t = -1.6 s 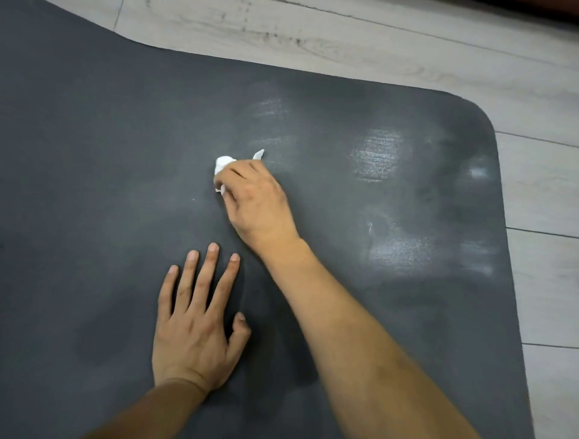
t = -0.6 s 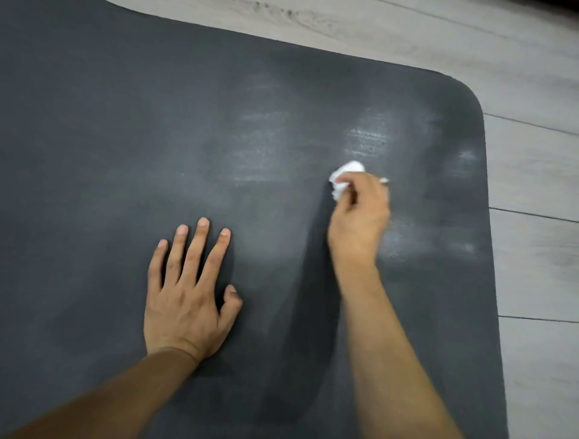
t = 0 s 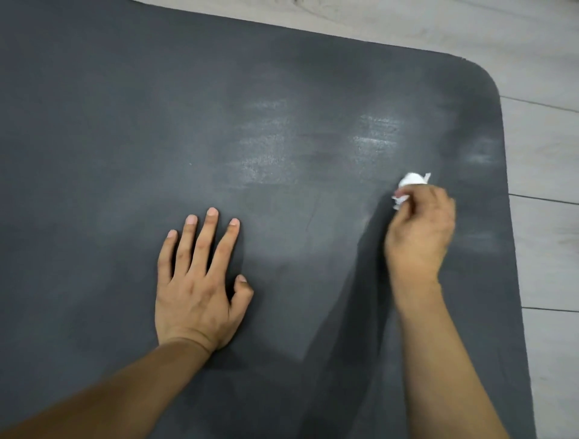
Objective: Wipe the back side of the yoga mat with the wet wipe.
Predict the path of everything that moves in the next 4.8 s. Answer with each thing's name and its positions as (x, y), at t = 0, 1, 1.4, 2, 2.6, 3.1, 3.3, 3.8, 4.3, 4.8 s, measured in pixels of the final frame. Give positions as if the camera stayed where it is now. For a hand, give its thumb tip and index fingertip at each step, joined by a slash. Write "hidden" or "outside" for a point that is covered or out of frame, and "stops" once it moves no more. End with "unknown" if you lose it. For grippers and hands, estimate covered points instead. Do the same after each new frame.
white crumpled wet wipe: (410, 184) (417, 210) (189, 209) (206, 238) (199, 250) (292, 255) (187, 277) (190, 296) (319, 298) (412, 331)
left hand: (235, 273)/(225, 222) (210, 399)/(205, 337) (210, 403)/(204, 337) (213, 403)/(204, 337) (212, 401)/(204, 336) (213, 400)/(204, 336) (213, 399)/(202, 337) (215, 398)/(201, 340) outside/(132, 418) outside/(130, 415)
right hand: (411, 207)/(398, 196) (424, 214)/(418, 208) (192, 226)/(194, 225) (214, 248)/(210, 241) (208, 260)/(204, 258) (306, 272)/(293, 261) (215, 286)/(207, 277) (208, 311)/(193, 305) (323, 316)/(311, 303) (420, 349)/(405, 324)

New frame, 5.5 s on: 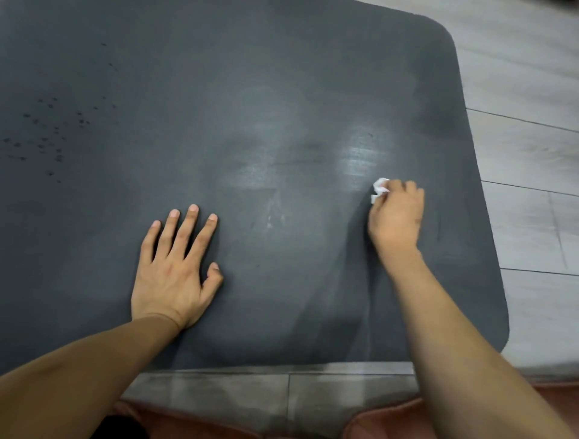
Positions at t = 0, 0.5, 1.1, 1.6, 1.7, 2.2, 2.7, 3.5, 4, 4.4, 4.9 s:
white crumpled wet wipe: (380, 187) (389, 204) (387, 227) (356, 239) (396, 250) (372, 263) (326, 281) (408, 299) (373, 310) (245, 343) (372, 326)
left hand: (211, 262)/(206, 218) (212, 262)/(206, 215) (212, 261)/(206, 215) (211, 261)/(205, 215) (212, 261)/(206, 215) (212, 261)/(206, 216) (211, 261)/(207, 216) (227, 353)/(227, 282) stops
right hand: (387, 194)/(382, 195) (393, 212)/(385, 209) (395, 237)/(388, 230) (363, 252)/(358, 245) (406, 264)/(401, 256) (377, 281)/(369, 271) (336, 301)/(329, 288) (422, 319)/(414, 304) (388, 332)/(376, 319) (260, 366)/(251, 345) (378, 349)/(372, 335)

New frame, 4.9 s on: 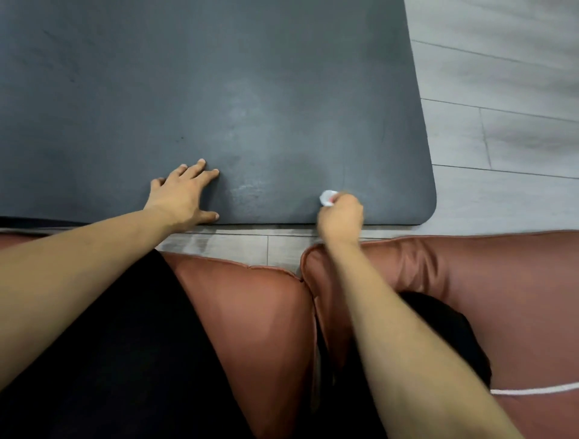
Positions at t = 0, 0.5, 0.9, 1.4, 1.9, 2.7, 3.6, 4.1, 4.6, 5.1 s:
white crumpled wet wipe: (328, 197) (281, 168) (184, 153) (225, 29) (229, 32) outside outside outside outside outside
left hand: (219, 216)/(215, 167) (177, 185)/(182, 156) (164, 143)/(170, 131) (144, 32)/(141, 22) outside outside outside (129, 35)/(121, 8) (132, 40)/(124, 10) (132, 39)/(124, 9)
right hand: (332, 211)/(329, 207) (284, 175)/(282, 173) (188, 157)/(187, 155) (227, 42)/(225, 42) (229, 39)/(228, 36) outside outside outside outside outside

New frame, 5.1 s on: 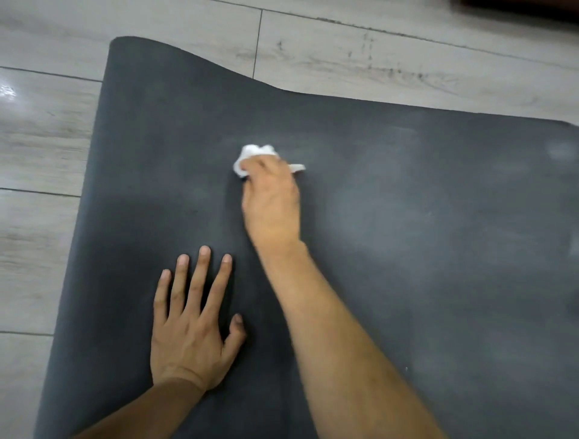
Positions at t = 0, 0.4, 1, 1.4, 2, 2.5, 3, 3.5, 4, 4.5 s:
white crumpled wet wipe: (253, 157) (402, 176) (391, 195) (320, 209) (361, 226) (397, 235) (209, 264) (211, 283) (324, 287) (425, 315)
left hand: (234, 315)/(222, 259) (233, 313)/(222, 258) (233, 312)/(221, 257) (233, 311)/(221, 257) (232, 309)/(221, 258) (205, 437)/(191, 379) (199, 431)/(189, 368) stops
right hand: (259, 178)/(249, 173) (401, 197)/(389, 184) (387, 217)/(377, 201) (330, 229)/(318, 214) (364, 247)/(355, 233) (403, 256)/(391, 235) (222, 283)/(212, 278) (227, 303)/(214, 289) (322, 306)/(313, 295) (422, 343)/(410, 319)

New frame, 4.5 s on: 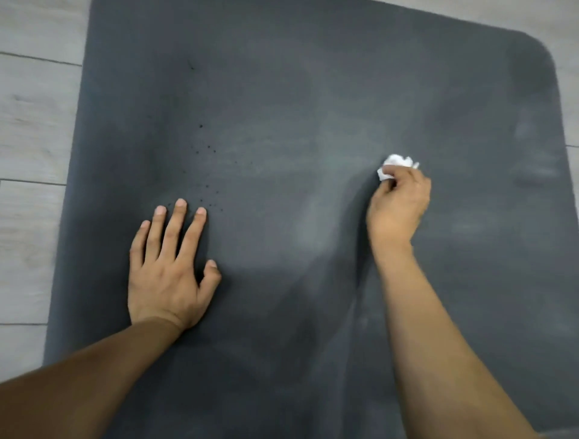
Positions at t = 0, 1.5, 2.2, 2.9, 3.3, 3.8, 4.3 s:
white crumpled wet wipe: (395, 166) (233, 204) (268, 225) (339, 228) (415, 235) (240, 284) (376, 254)
left hand: (208, 259)/(195, 212) (203, 255)/(189, 210) (204, 259)/(192, 210) (206, 256)/(196, 209) (212, 350)/(207, 253) (208, 349)/(208, 249) (197, 356)/(213, 251)
right hand: (393, 188)/(384, 176) (241, 223)/(232, 211) (276, 245)/(265, 232) (341, 246)/(332, 235) (412, 253)/(413, 235) (249, 304)/(247, 288) (379, 268)/(372, 261)

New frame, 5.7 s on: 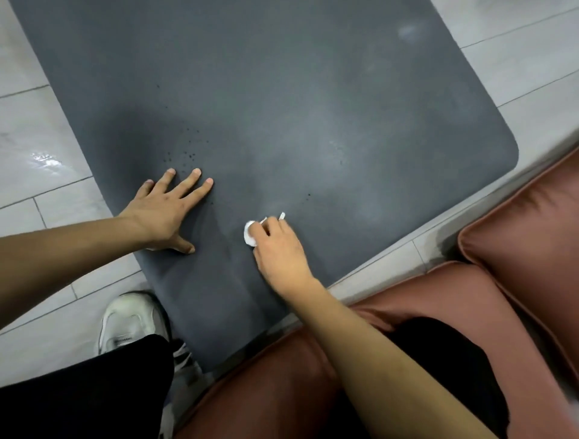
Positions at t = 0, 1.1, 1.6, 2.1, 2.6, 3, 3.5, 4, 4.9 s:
white crumpled wet wipe: (252, 232) (274, 261) (282, 277) (337, 252) (260, 243) (204, 98) outside outside outside
left hand: (201, 252)/(211, 173) (200, 253)/(210, 175) (200, 253)/(210, 175) (200, 253)/(210, 175) (173, 204)/(174, 172) (109, 73)/(86, 30) (80, 39)/(50, 3) (89, 49)/(59, 18) (77, 48)/(57, 22)
right hand: (264, 254)/(259, 239) (283, 274)/(279, 265) (287, 280)/(283, 270) (340, 253)/(341, 250) (252, 242)/(259, 251) (194, 94)/(195, 101) outside outside outside

